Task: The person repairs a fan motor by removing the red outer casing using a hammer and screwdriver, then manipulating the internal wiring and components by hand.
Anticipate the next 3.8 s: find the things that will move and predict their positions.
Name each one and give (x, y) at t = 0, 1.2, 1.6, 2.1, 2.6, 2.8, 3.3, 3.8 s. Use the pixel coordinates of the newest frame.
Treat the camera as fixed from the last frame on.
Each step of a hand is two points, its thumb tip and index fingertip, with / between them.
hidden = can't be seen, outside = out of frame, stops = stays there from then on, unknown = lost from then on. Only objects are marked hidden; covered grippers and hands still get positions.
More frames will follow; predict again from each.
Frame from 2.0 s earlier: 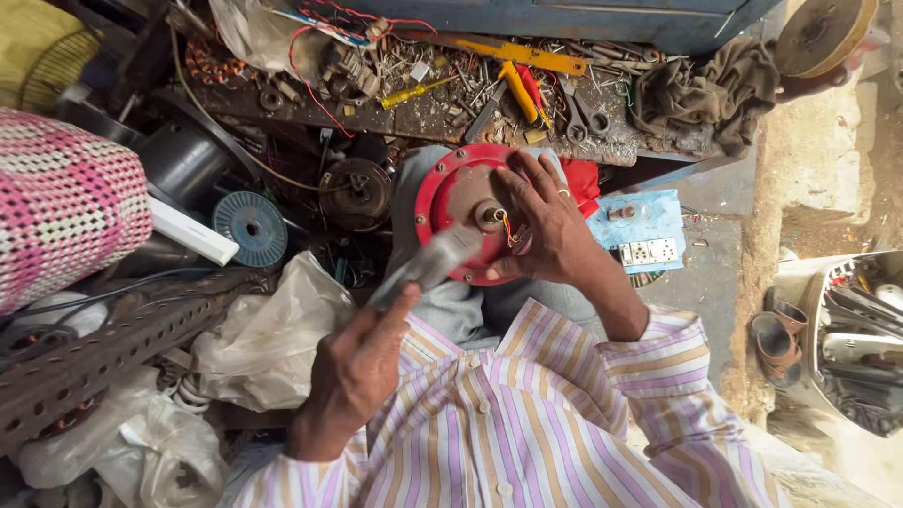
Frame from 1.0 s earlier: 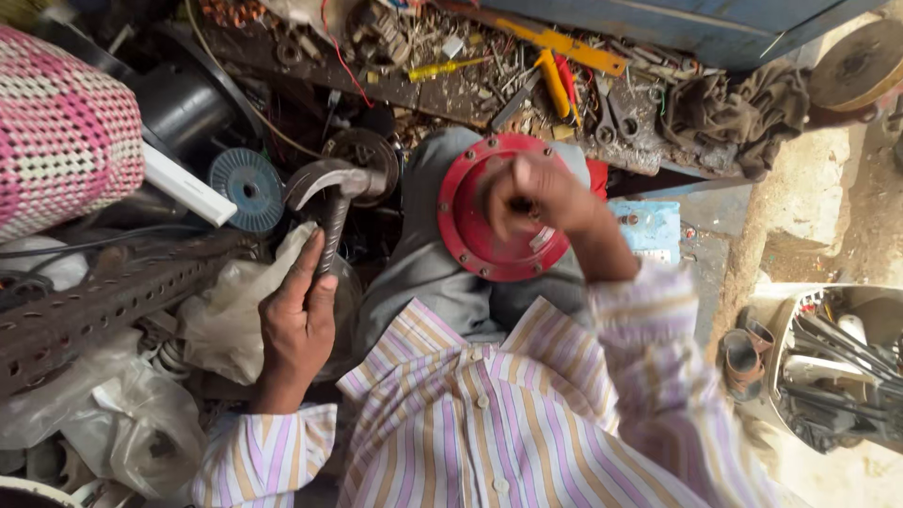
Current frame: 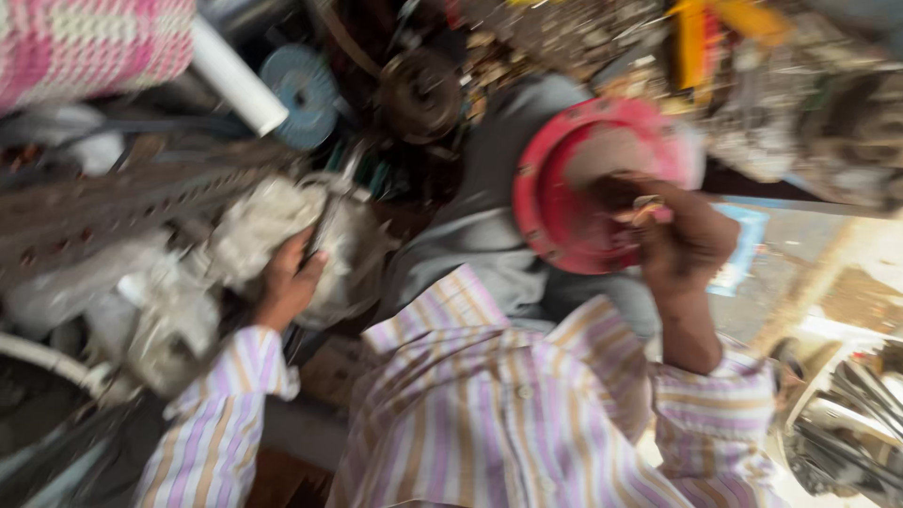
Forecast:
claw hammer: (326, 223) (358, 234) (359, 229) stops
red fan motor: (604, 186) (622, 182) (617, 183) (617, 183) (608, 181) (609, 183) (625, 188) (622, 188)
left hand: (326, 255)/(319, 227) (349, 282)/(332, 240) (363, 269)/(356, 247) (375, 264)/(371, 246) (380, 267)/(379, 249) (389, 266)/(387, 247) (540, 197)/(542, 175) (549, 180)/(548, 172)
right hand: (636, 212)/(651, 186) (618, 231)/(648, 206) (630, 222)/(658, 199) (622, 228)/(671, 203) (613, 225)/(663, 186) (621, 232)/(652, 185) (640, 230)/(684, 197) (690, 157)/(694, 130)

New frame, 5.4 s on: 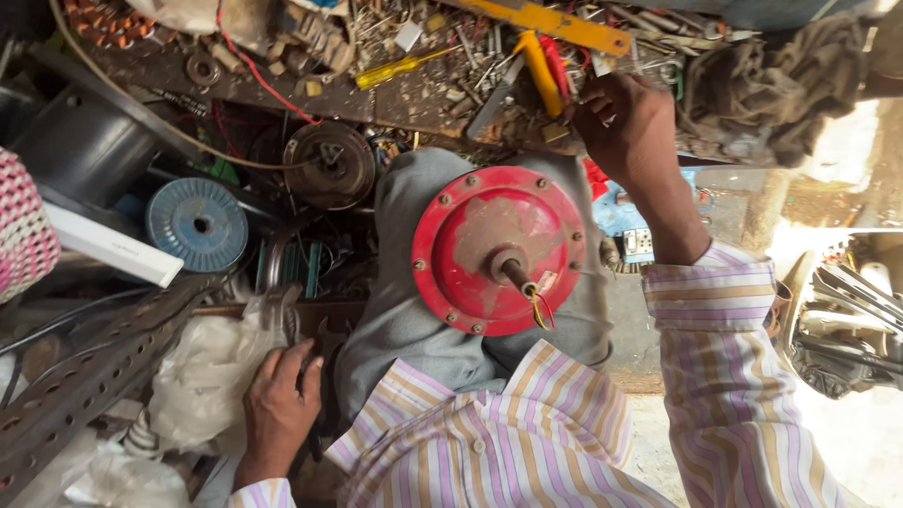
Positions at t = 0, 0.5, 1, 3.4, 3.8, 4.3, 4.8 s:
claw hammer: (291, 332) (291, 332) (291, 332) (291, 332) (291, 332) (270, 336) (264, 351)
green-handled screwdriver: hidden hidden hidden (285, 372) (391, 404) (634, 139) (577, 110)
left hand: (315, 363)/(308, 346) (308, 382)/(298, 367) (309, 342)/(309, 337) (284, 357)/(283, 338) (387, 422)/(372, 392) (300, 364)/(277, 358) (278, 360)/(270, 351)

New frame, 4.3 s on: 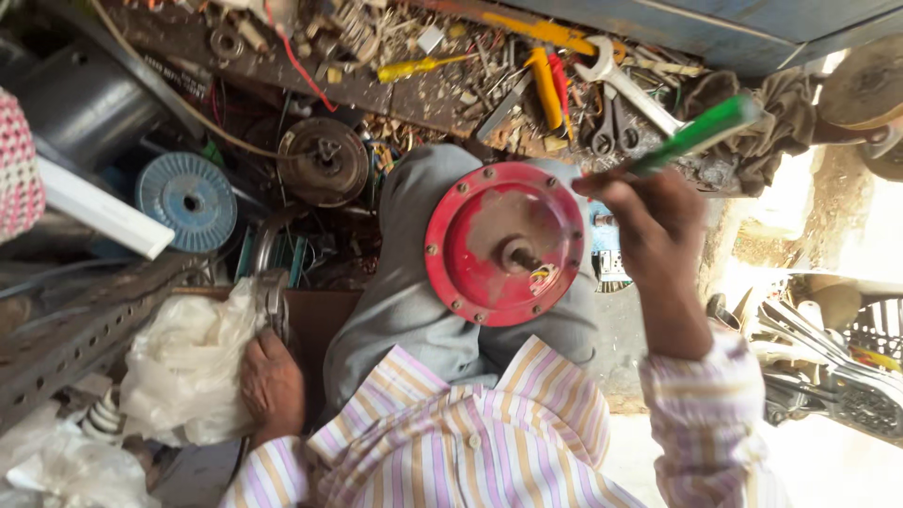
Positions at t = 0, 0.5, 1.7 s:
claw hammer: (275, 322) (269, 336) (391, 92)
green-handled screwdriver: (670, 148) (615, 117) (593, 119)
left hand: (303, 352)/(280, 344) (282, 346)/(274, 337) (385, 150)/(396, 72)
right hand: (614, 192)/(611, 183) (582, 152)/(576, 146) (573, 161)/(574, 164)

